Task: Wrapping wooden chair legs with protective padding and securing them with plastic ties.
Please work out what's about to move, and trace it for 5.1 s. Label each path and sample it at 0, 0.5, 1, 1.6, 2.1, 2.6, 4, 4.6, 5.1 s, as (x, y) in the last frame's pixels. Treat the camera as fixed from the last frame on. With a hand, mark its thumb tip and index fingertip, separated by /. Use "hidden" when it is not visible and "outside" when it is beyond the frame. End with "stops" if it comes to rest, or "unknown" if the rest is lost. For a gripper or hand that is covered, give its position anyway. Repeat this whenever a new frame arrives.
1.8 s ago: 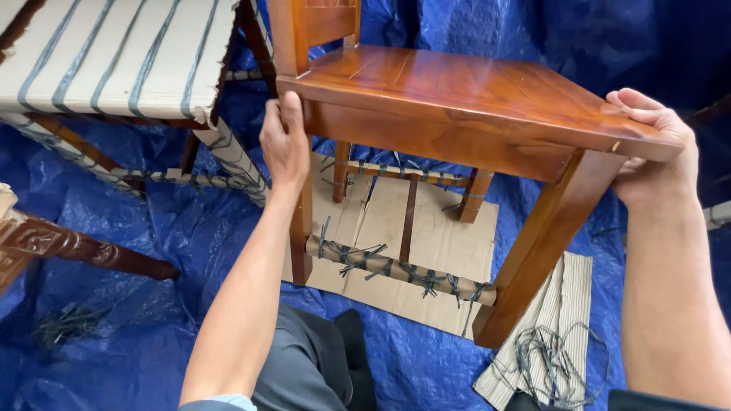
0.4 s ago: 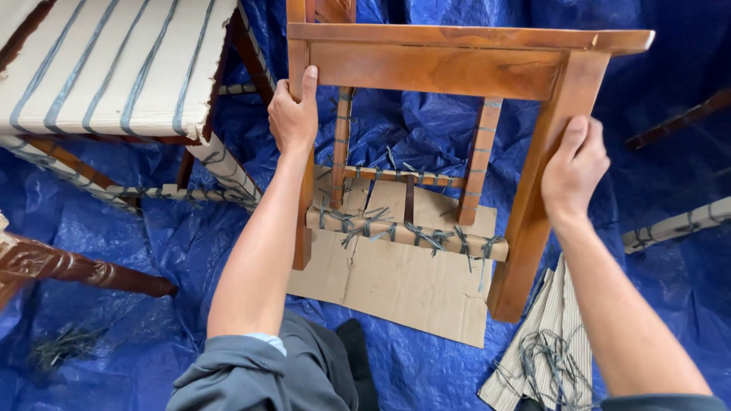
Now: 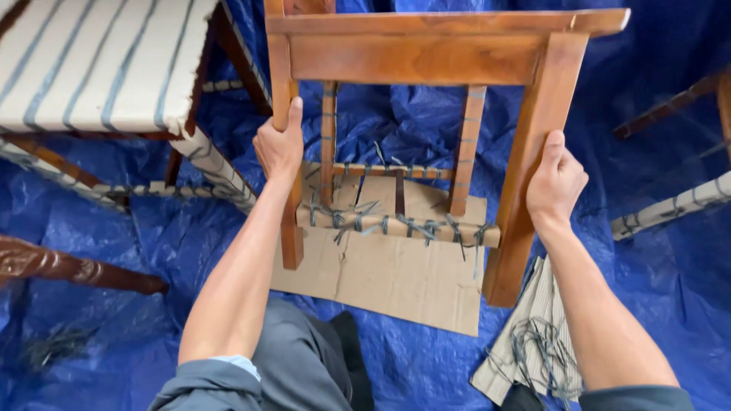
wooden chair: (409, 105) (407, 106) (411, 110) (419, 158) (448, 117) stops
long cardboard padding strip: (560, 320) (560, 320) (560, 320) (560, 320) (560, 320) (615, 271) outside (647, 161) (614, 171)
left hand: (300, 101)/(294, 124) (301, 108)/(296, 130) (304, 107)/(299, 123) (316, 135)/(295, 134) (290, 161)/(266, 143) (305, 157)/(286, 144) (478, 167)/(475, 138) (550, 176)/(538, 175) (549, 163)/(527, 158)
right hand: (558, 135)/(549, 171) (559, 123)/(550, 159) (551, 174)/(545, 191) (658, 242)/(661, 227) (574, 313)/(569, 311) (559, 301)/(579, 297) (675, 184)/(678, 183) (580, 199)/(591, 186) (551, 210)/(562, 187)

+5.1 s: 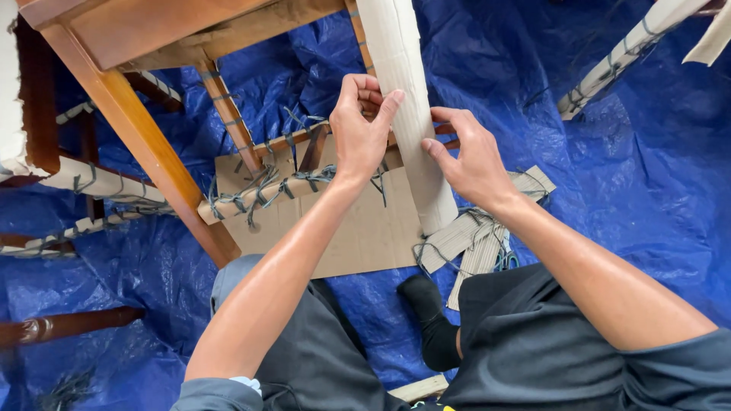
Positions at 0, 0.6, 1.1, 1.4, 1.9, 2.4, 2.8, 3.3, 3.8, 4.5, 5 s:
long cardboard padding strip: (408, 97) (403, 106) (400, 102) (399, 101) (398, 101) (403, 98) (404, 98) (404, 102) (410, 113) stops
left hand: (401, 90)/(380, 90) (399, 87)/(376, 85) (408, 95)/(380, 91) (402, 93)/(375, 86) (400, 94)/(374, 85) (399, 98)/(375, 82) (401, 98)/(385, 81) (402, 108)/(389, 83) (401, 111)/(390, 82) (400, 105)/(385, 76) (412, 109)/(381, 72)
right hand: (425, 143)/(431, 111) (430, 132)/(426, 107) (414, 157)/(424, 124) (419, 154)/(422, 123) (419, 154)/(421, 118) (429, 142)/(422, 125) (432, 140)/(426, 118) (421, 128)/(420, 87) (421, 129)/(422, 90) (417, 126)/(419, 88) (414, 112)/(415, 76)

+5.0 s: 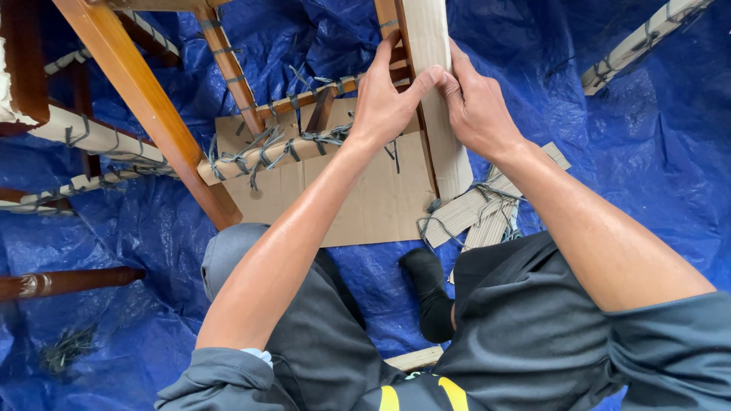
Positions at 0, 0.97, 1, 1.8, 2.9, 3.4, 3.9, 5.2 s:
left hand: (436, 68)/(404, 25) (434, 63)/(400, 22) (432, 63)/(395, 17) (440, 51)/(442, 22) (441, 63)/(439, 35) (442, 73)/(439, 49) (440, 70)/(444, 28) (433, 44)/(391, 14)
right hand: (439, 71)/(442, 30) (427, 170)/(426, 133) (427, 169)/(426, 134) (426, 175)/(429, 140) (422, 127)/(442, 62) (422, 127)/(445, 64) (425, 130)/(450, 52) (422, 120)/(460, 51)

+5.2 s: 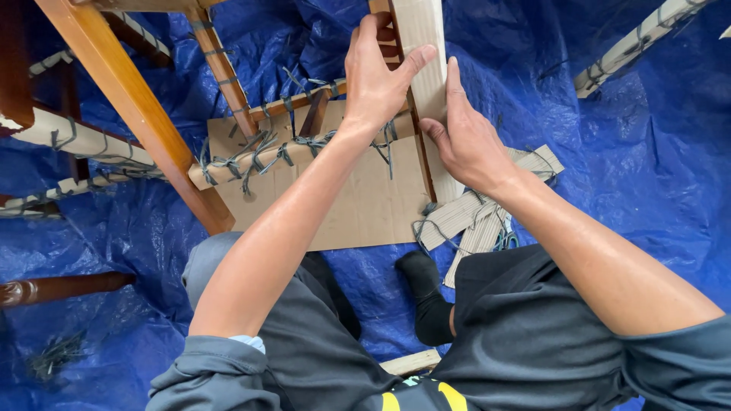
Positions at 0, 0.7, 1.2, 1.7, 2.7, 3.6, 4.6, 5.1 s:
long cardboard padding strip: (427, 74) (428, 75) (421, 76) (414, 70) (425, 65) (424, 66) (424, 65) (422, 59)
gray plastic tie: hidden hidden hidden (483, 189) (471, 97) (454, 90) (415, 103) (418, 107)
left hand: (433, 50)/(392, 19) (434, 84)/(396, 35) (422, 84)/(388, 35) (416, 86)/(383, 37) (427, 83)/(389, 32) (414, 91)/(390, 47) (412, 103)/(400, 95) (409, 106)/(405, 99)
right hand: (422, 125)/(461, 56) (437, 131)/(440, 123) (509, 152)/(505, 150) (487, 187)/(490, 187) (462, 93)/(453, 87) (415, 107)/(419, 85) (421, 103)/(453, 94) (434, 101)/(426, 94)

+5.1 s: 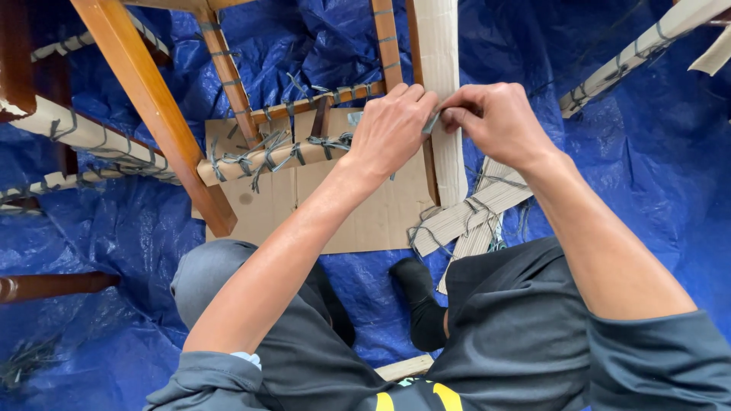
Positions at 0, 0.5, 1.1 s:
gray plastic tie: (434, 119) (432, 117) (462, 117)
left hand: (425, 117)/(422, 111) (430, 124)/(425, 113) (470, 124)/(452, 121)

